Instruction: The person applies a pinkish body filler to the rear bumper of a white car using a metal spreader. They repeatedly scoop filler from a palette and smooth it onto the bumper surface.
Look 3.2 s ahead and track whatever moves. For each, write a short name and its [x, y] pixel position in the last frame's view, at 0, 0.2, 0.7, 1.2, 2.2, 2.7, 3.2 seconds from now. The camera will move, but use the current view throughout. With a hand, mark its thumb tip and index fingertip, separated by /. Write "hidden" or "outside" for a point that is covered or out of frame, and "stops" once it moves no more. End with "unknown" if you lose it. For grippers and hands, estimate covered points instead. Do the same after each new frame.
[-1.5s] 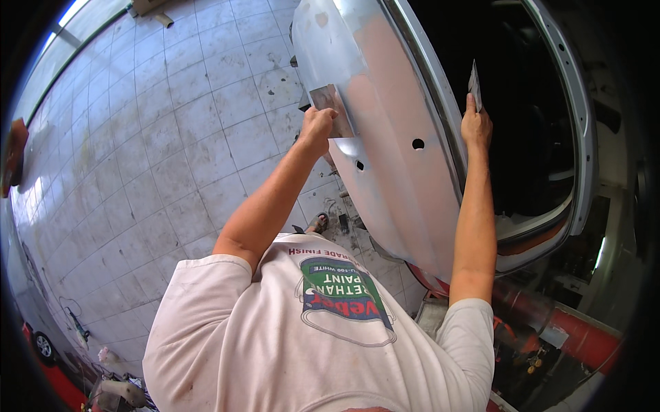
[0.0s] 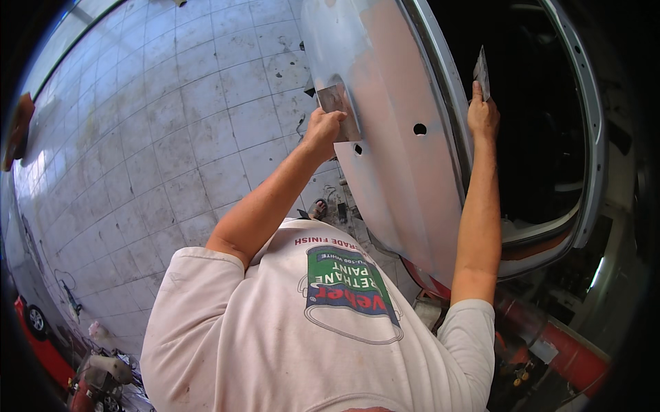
rectangular metal spreader: [338, 111] [357, 102] [343, 137] [403, 151] [369, 158] [401, 138] [352, 146]
flat metal filler palette: [482, 74] [481, 74] [482, 74] [478, 67] [481, 61] [472, 53] [467, 50]
left hand: [347, 113]/[341, 111] [364, 105]/[359, 102] [349, 144]/[353, 135] [396, 165]/[399, 143] [374, 165]/[378, 157] [406, 167]/[401, 146] [355, 149]/[354, 143]
right hand: [477, 79]/[477, 84] [475, 80]/[475, 87] [477, 81]/[478, 87] [471, 74]/[471, 78] [473, 68]/[476, 69] [467, 64]/[470, 62] [463, 62]/[465, 56]

